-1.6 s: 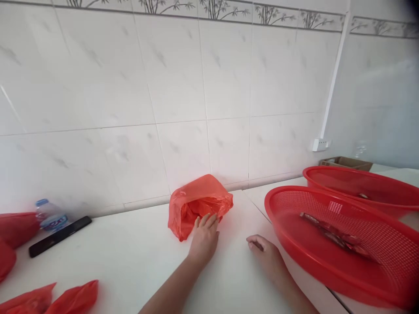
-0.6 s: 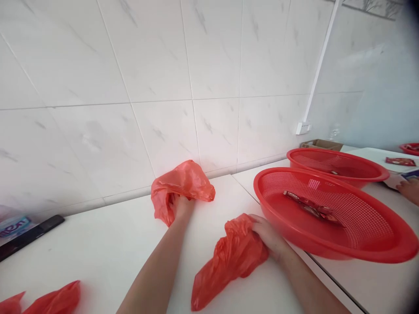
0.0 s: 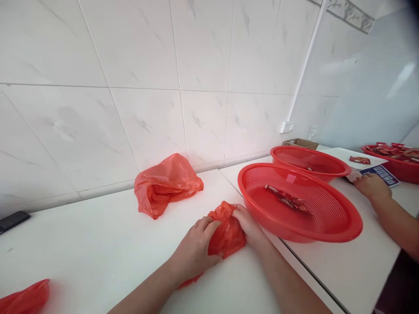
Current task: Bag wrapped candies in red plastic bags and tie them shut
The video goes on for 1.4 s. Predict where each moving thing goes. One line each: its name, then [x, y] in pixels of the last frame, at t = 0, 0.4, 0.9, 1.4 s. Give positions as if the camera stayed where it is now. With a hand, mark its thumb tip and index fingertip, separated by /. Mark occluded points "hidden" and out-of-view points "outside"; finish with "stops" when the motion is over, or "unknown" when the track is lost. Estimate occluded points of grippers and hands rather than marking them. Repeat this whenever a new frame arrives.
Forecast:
red plastic bag: [223, 235] [196, 229] [203, 217] [207, 243]
left hand: [216, 253]/[219, 229] [201, 219]/[201, 224] [171, 207]/[172, 204] [188, 225]/[198, 219]
right hand: [229, 211]/[227, 208] [211, 222]/[216, 205] [233, 204]/[231, 204] [227, 213]/[225, 201]

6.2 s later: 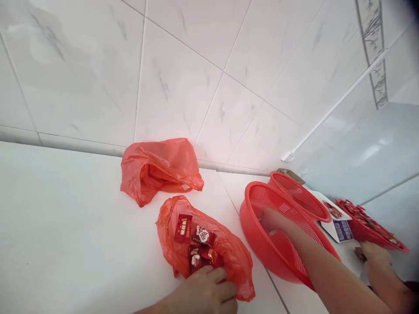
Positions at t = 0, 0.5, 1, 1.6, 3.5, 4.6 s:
red plastic bag: [204, 246] [203, 247] [203, 248] [214, 280] outside [198, 294]
bunch of dark red wrapped candies: [198, 242] [198, 242] [198, 242] [198, 242] [189, 287] [176, 305]
left hand: [233, 312]/[226, 309] [226, 312]/outside [227, 313]/outside [207, 257]/[224, 252] [202, 248]/[201, 253] [189, 246]/[187, 259]

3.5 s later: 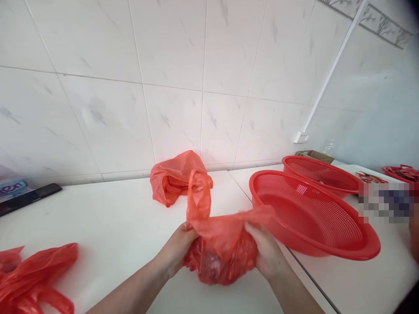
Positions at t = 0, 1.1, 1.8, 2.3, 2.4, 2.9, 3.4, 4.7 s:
red plastic bag: [221, 248] [203, 241] [207, 247] [203, 241] [203, 242] [211, 242] [221, 237] [62, 243]
bunch of dark red wrapped candies: [216, 263] [209, 278] [210, 286] [206, 281] [206, 282] [211, 288] hidden hidden
left hand: [207, 220]/[208, 225] [202, 224]/[201, 232] [204, 225]/[210, 217] [198, 216]/[204, 214] [198, 218]/[204, 213] [207, 231]/[217, 222] [225, 291]/[244, 294] [123, 234]/[129, 210]
right hand: [243, 220]/[235, 216] [206, 246]/[202, 223] [209, 229]/[216, 249] [212, 226]/[201, 219] [207, 234]/[204, 216] [214, 233]/[205, 223] [229, 218]/[224, 215] [222, 221]/[219, 220]

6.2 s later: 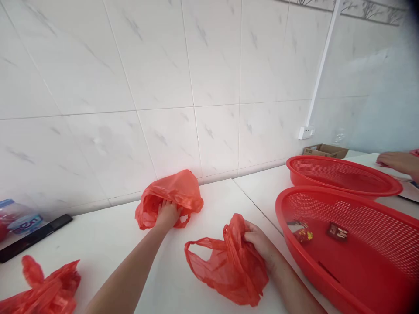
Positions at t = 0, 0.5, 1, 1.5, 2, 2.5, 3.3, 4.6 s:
red plastic bag: [232, 263] [230, 250] [220, 232] [217, 228] [224, 248] [218, 262] stops
left hand: [184, 198]/[182, 194] [224, 245]/[226, 232] [204, 225]/[209, 230] [181, 214]/[183, 218] [204, 236]/[211, 230] [210, 230]/[209, 238] [220, 268]/[229, 255] [201, 234]/[196, 223]
right hand: [242, 240]/[237, 231] [239, 225]/[237, 224] [229, 231]/[228, 229] [254, 213]/[248, 218] [244, 218]/[240, 227] [235, 234]/[231, 232] [239, 260]/[231, 240] [241, 237]/[233, 238]

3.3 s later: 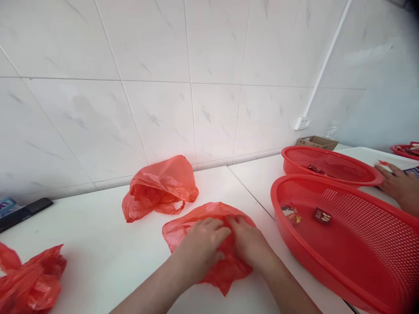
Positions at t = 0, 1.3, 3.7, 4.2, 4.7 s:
dark brown wrapped candy: [322, 215] [322, 215] hidden [298, 222] hidden
left hand: [215, 250]/[223, 238] [196, 218]/[190, 208] [192, 220]/[193, 214] stops
right hand: [232, 243]/[225, 224] [239, 222]/[231, 223] unknown

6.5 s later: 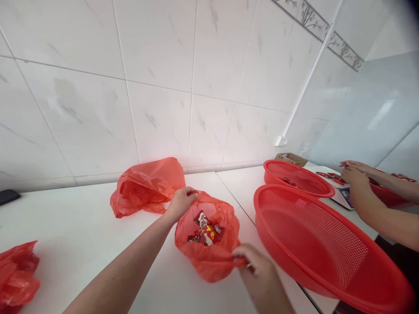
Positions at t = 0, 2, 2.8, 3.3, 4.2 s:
red plastic bag: [208, 235] [210, 231] [205, 252] [202, 256] [209, 253]
left hand: [200, 194]/[199, 198] [195, 215]/[201, 210] [188, 213]/[184, 227] [205, 230]/[202, 220] [200, 221]/[194, 225]
right hand: [240, 265]/[229, 260] [221, 203]/[224, 213] [211, 218]/[198, 216] [194, 234]/[199, 232] [220, 208]/[207, 222]

